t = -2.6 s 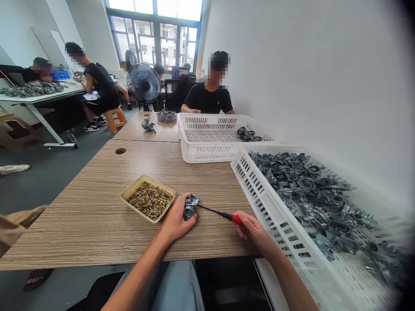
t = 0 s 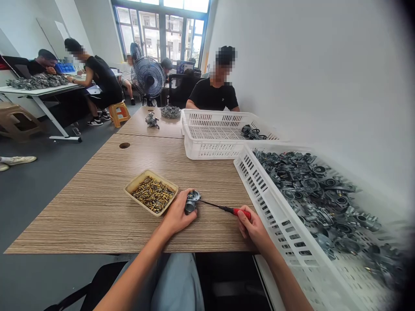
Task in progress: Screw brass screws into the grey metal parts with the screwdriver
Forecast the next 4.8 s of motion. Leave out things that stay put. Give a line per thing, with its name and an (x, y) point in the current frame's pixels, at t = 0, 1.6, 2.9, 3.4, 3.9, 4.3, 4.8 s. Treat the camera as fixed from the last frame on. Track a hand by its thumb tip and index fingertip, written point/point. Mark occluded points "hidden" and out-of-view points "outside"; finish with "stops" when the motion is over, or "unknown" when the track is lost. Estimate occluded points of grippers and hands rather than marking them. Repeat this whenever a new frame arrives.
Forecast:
red-handled screwdriver: (228, 209) (228, 207) hidden hidden (307, 238) (232, 207) (227, 207)

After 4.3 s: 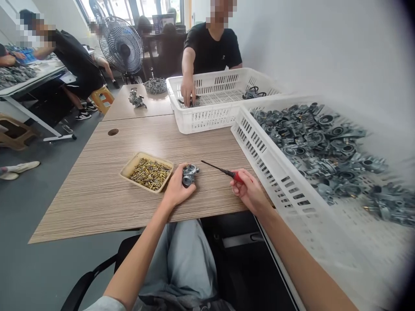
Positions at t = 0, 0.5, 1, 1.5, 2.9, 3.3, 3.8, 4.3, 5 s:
red-handled screwdriver: (228, 173) (223, 175) (223, 178) stops
right hand: (238, 171)/(233, 173) (234, 173)/(231, 176) (233, 174)/(230, 179) (231, 176)/(231, 181) (231, 178)/(234, 181) (229, 177)/(232, 184) (231, 179)/(232, 177) stops

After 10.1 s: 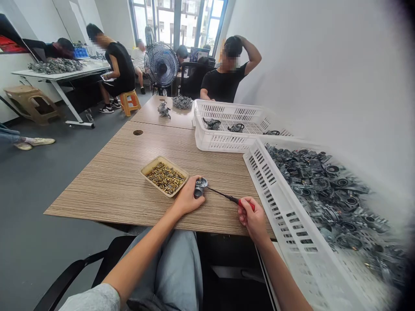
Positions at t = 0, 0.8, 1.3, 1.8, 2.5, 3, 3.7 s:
right hand: (241, 198)/(241, 204) (239, 202)/(240, 200) (249, 195)/(241, 199) (244, 198)/(241, 201) (241, 200)/(240, 199) (248, 196)/(243, 201) (251, 196)/(247, 199)

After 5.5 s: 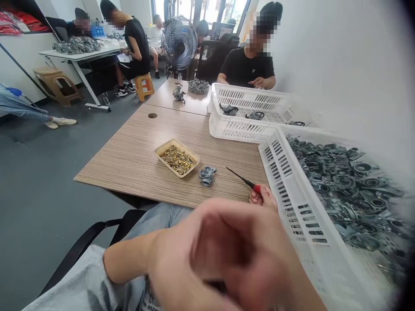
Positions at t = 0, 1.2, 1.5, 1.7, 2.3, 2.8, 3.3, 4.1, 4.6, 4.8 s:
grey metal carburetor part: (207, 175) (212, 170) stops
right hand: (260, 185)/(258, 189) (262, 183)/(255, 187) (261, 183)/(252, 185) (260, 184)/(249, 185) (258, 183)/(247, 185) (259, 183)/(247, 184) (258, 183)/(247, 185) (256, 183)/(246, 185) (252, 185)/(249, 185) (254, 183)/(250, 190)

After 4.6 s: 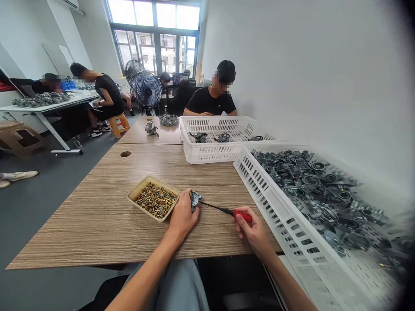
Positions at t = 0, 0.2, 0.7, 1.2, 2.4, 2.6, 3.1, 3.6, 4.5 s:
grey metal carburetor part: (194, 200) (194, 200) (193, 200) (194, 201) (193, 201) (193, 200) (193, 200) (194, 201) (199, 207)
left hand: (194, 205)/(194, 189) (194, 205)/(194, 189) (194, 205)/(194, 190) (197, 205)/(194, 193) (195, 205)/(194, 195) (195, 205)/(194, 195) (195, 205)/(193, 194) (195, 206)/(195, 195) (199, 214)/(201, 194)

